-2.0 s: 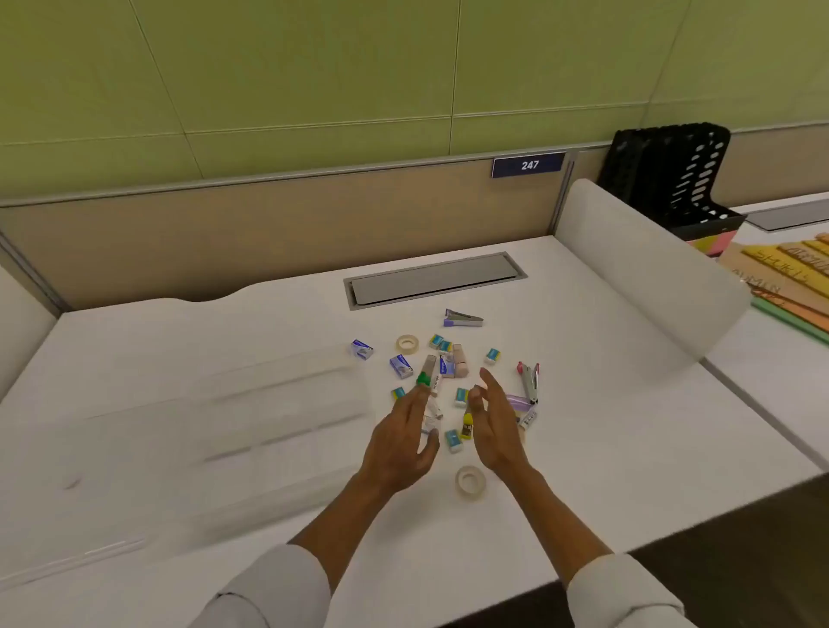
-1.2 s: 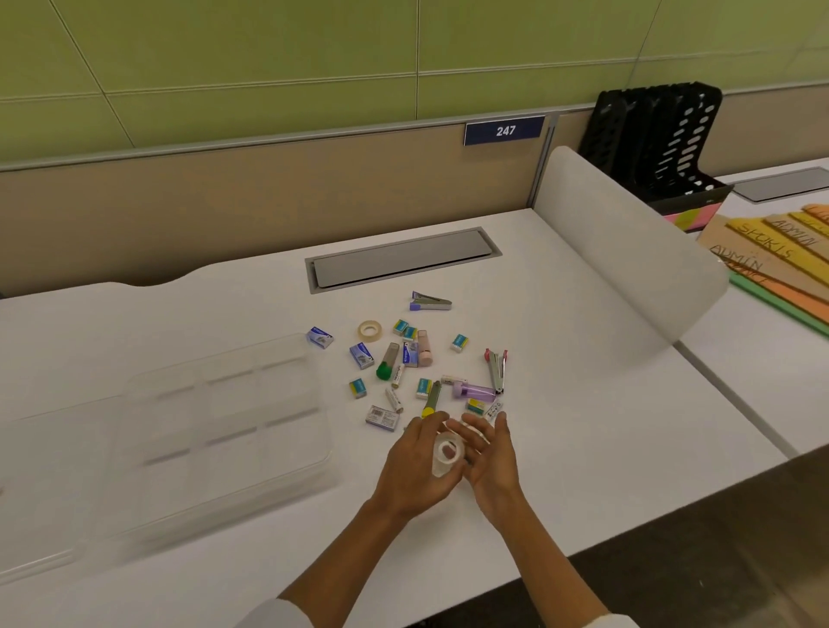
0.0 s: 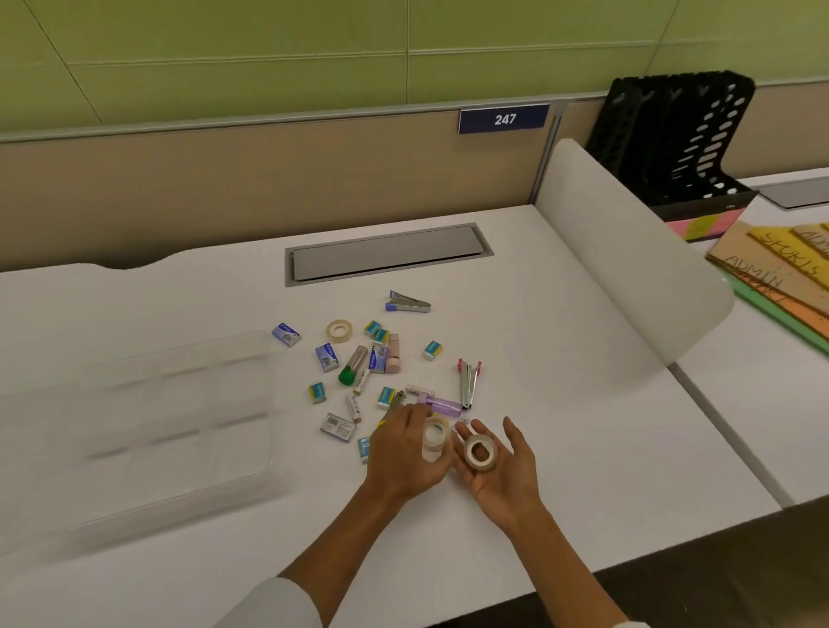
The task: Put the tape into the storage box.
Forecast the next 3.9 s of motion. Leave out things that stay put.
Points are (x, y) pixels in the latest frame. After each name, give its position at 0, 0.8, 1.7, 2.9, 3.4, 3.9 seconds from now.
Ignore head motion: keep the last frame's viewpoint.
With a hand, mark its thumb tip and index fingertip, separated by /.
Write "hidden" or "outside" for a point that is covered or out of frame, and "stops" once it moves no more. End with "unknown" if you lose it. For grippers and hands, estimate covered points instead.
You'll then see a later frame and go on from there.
clear tape roll: (481, 452) (429, 401) (393, 376) (97, 388) hidden hidden
clear tape roll: (435, 434) (426, 391) (391, 368) (94, 387) hidden hidden
beige tape roll: (339, 330) (342, 328) (368, 350) (118, 385) (119, 399) (119, 399)
left hand: (452, 445)/(432, 418) (351, 342)/(343, 321) (384, 356)/(359, 319) (105, 449)/(46, 416) (106, 441)/(41, 410) (284, 411)/(249, 364)
right hand: (494, 419)/(467, 425) (428, 371)/(417, 375) (414, 336)/(381, 349) (70, 405)/(77, 384) (101, 399)/(108, 367) (301, 353)/(303, 345)

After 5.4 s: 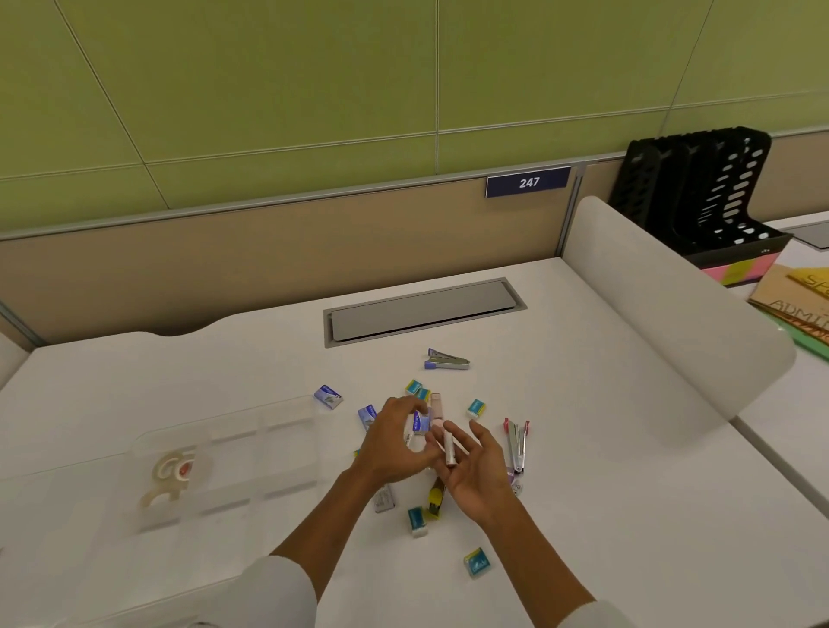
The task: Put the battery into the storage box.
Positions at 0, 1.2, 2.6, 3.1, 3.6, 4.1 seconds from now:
white battery: (449, 448) (466, 456) (559, 508) (539, 497) (536, 488) (509, 470)
white battery: hidden (456, 456) (548, 505) (529, 495) (527, 485) (502, 469)
white battery: hidden hidden (526, 493) (521, 496) (518, 485) (497, 470)
white battery: hidden hidden (471, 454) (472, 447) (472, 440) (490, 448)
left hand: (439, 447)/(428, 410) (443, 466)/(436, 412) (539, 493)/(525, 478) (471, 454)/(473, 435) (467, 447)/(470, 425) (496, 458)/(486, 453)
right hand: (462, 423)/(438, 427) (470, 434)/(449, 432) (571, 489)/(546, 481) (539, 478)/(521, 468) (542, 468)/(518, 458) (502, 448)/(489, 442)

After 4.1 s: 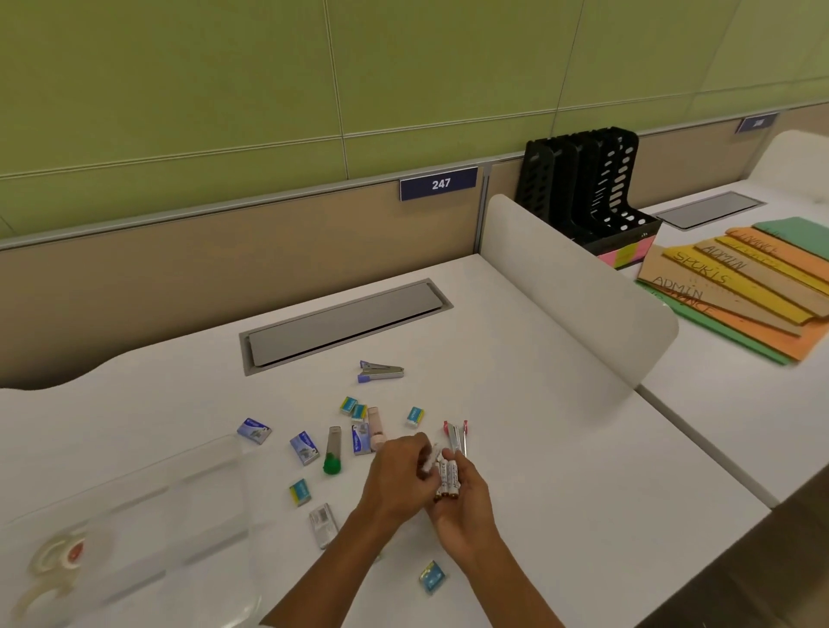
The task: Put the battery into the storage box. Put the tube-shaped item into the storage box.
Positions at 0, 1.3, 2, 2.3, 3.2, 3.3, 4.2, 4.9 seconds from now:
white battery: (452, 477) (116, 517) hidden hidden hidden hidden hidden hidden
white battery: (446, 477) (116, 517) hidden hidden hidden hidden hidden hidden
white battery: (440, 479) (116, 517) hidden hidden hidden hidden hidden hidden
white battery: (431, 458) (110, 520) hidden hidden hidden hidden hidden hidden
purple tube: (429, 477) (429, 477) (429, 477) (429, 477) (429, 477) (448, 477) (457, 460) (434, 450)
left hand: (439, 468)/(428, 464) outside/(45, 576) outside/(46, 568) (240, 576)/(203, 499) (444, 495)/(437, 455) (442, 497)/(439, 461) (471, 457)/(440, 439) (382, 447)/(368, 400)
right hand: (443, 456)/(430, 451) (105, 540)/(98, 522) (150, 515)/(135, 495) (251, 475)/(256, 457) (490, 446)/(468, 449) (496, 444)/(473, 448) (463, 431)/(440, 441) (446, 416)/(415, 426)

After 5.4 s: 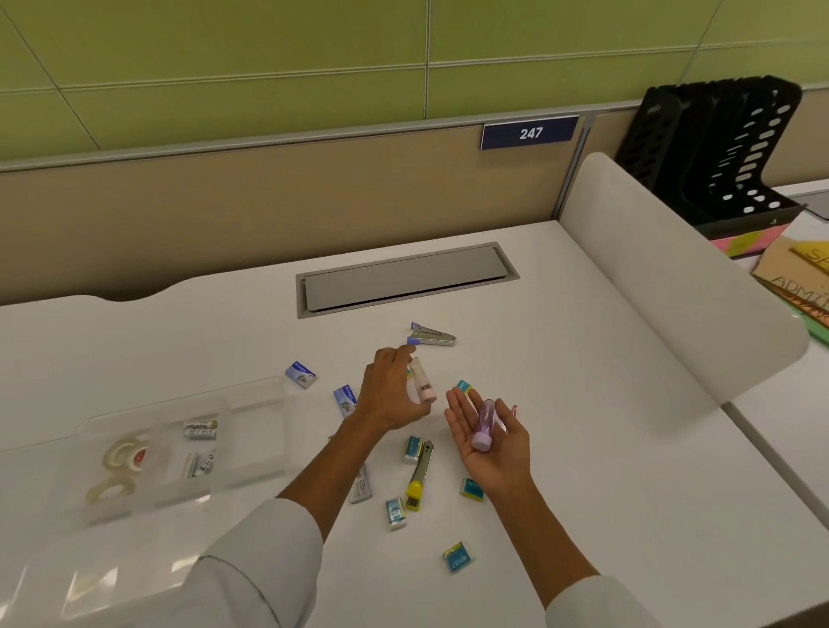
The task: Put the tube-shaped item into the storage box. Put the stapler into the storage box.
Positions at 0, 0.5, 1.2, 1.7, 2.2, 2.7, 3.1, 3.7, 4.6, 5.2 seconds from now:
purple tube: (484, 425) (464, 439) (457, 427) (446, 432) (375, 417) (252, 419) (249, 429) (254, 441) stops
pink tube: (422, 379) (442, 430) (432, 416) (424, 423) (361, 422) (248, 411) (245, 415) (256, 410) stops
green-capped tube: hidden hidden (376, 416) (402, 413) (347, 445) hidden hidden hidden (261, 457) (261, 457)
yellow stapler: (418, 475) (418, 475) (418, 475) (418, 475) (418, 475) (418, 475) (418, 475) (418, 475) (420, 474) (470, 454)
left hand: (436, 401)/(413, 349) (427, 451)/(409, 383) (374, 431)/(386, 374) (413, 440)/(399, 368) (330, 485)/(291, 404) (239, 536)/(189, 458) (239, 537)/(191, 459) (337, 519)/(302, 431) (429, 508)/(438, 439) (493, 492)/(483, 410)
right hand: (489, 403)/(461, 394) (462, 419)/(441, 409) (460, 399)/(431, 392) (446, 401)/(420, 399) (328, 427)/(334, 406) (229, 444)/(227, 407) (228, 455)/(232, 406) (319, 472)/(329, 426) (536, 436)/(485, 435) (520, 429)/(471, 430)

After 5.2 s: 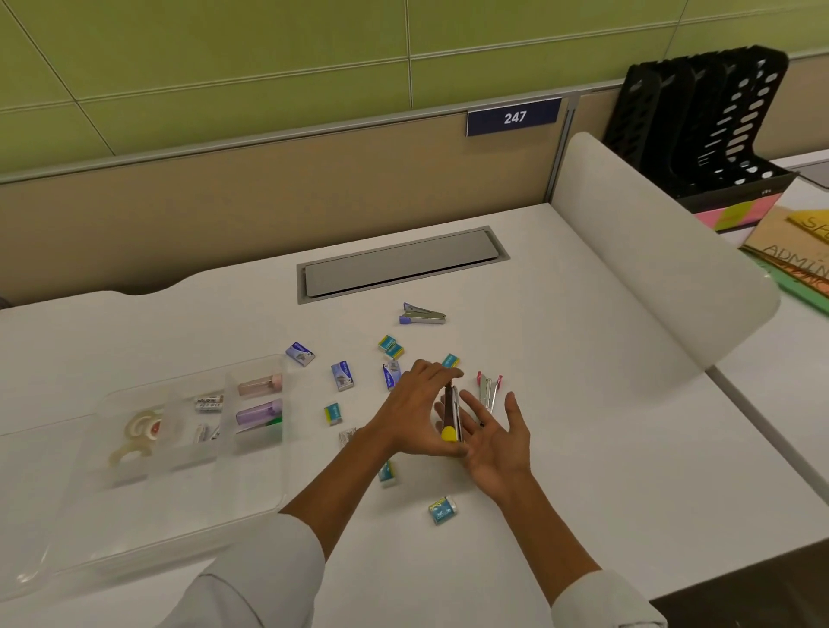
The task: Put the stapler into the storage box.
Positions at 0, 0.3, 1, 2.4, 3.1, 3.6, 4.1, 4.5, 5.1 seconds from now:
yellow stapler: (451, 414) (474, 432) (527, 429) (500, 382) (500, 380) (468, 393) (408, 417) (272, 441) (111, 482)
red and silver stapler: (488, 391) (488, 391) (489, 390) (479, 368) (484, 366) (460, 379) (394, 391) (264, 421) (121, 473)
blue and silver stapler: (421, 315) (421, 315) (421, 315) (421, 315) (442, 311) (438, 360) (393, 408) (260, 438) (110, 498)
left hand: (472, 447)/(463, 375) (468, 450)/(447, 372) (493, 428)/(488, 368) (443, 332)/(423, 307) (443, 314)/(436, 311) (452, 355)/(434, 357) (359, 407)/(332, 377) (172, 518)/(135, 422) (82, 578)/(65, 463)
right hand: (499, 392)/(456, 396) (497, 392)/(460, 397) (559, 396)/(502, 392) (532, 352)/(477, 352) (520, 345)/(480, 347) (463, 360)/(441, 362) (390, 396)/(386, 379) (238, 435)/(249, 401) (76, 510)/(86, 469)

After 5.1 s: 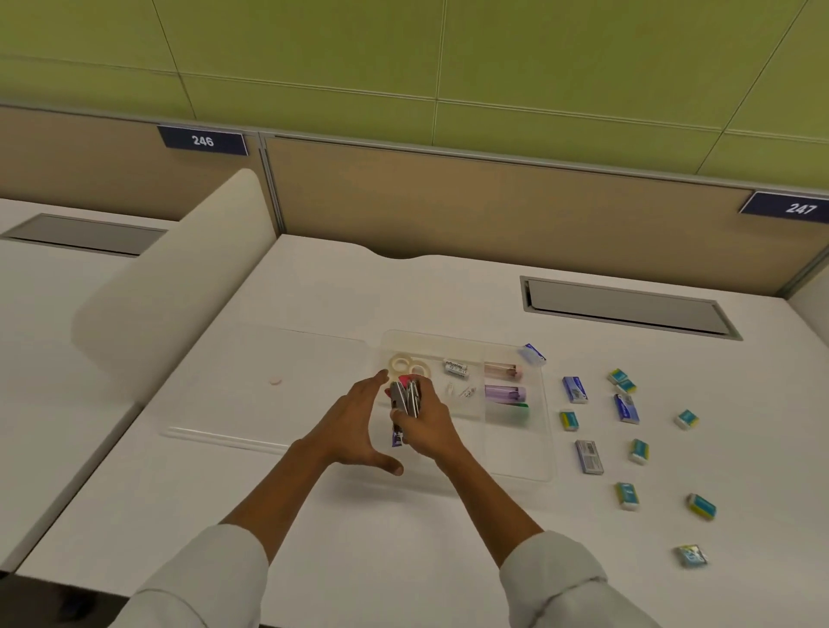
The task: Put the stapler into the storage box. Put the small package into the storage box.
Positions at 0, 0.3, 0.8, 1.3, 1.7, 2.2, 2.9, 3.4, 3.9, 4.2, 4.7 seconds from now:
yellow stapler: (409, 401) (395, 399) (386, 435) stops
red and silver stapler: (407, 398) (394, 396) (387, 422) (393, 424) stops
blue and silver stapler: (399, 414) (391, 401) (382, 427) stops
small grey-white box: (589, 456) (589, 456) (589, 456) (589, 456) (589, 456) (589, 456) (639, 444) (676, 462) (700, 455) (695, 444) (707, 452)
small blue and white box: (627, 408) (627, 408) (627, 408) (627, 408) (627, 408) (627, 408) (627, 408) (627, 408) (627, 408) (627, 415) (658, 412)
left hand: (410, 469)/(388, 372) (405, 469)/(386, 368) (401, 473)/(393, 377) (474, 471)/(464, 377) (596, 473)/(596, 414) (593, 479)/(596, 436) (656, 469)/(649, 416) (667, 443)/(666, 401) (636, 426)/(640, 389) (621, 423)/(632, 405) (668, 435)/(663, 396)
right hand: (397, 413)/(402, 384) (386, 414)/(396, 385) (390, 414)/(404, 384) (495, 407)/(503, 396) (629, 446)/(616, 438) (715, 459)/(691, 454) (697, 441)/(662, 443) (714, 438)/(662, 435) (743, 436)/(683, 429) (735, 424)/(678, 419) (751, 433)/(690, 426)

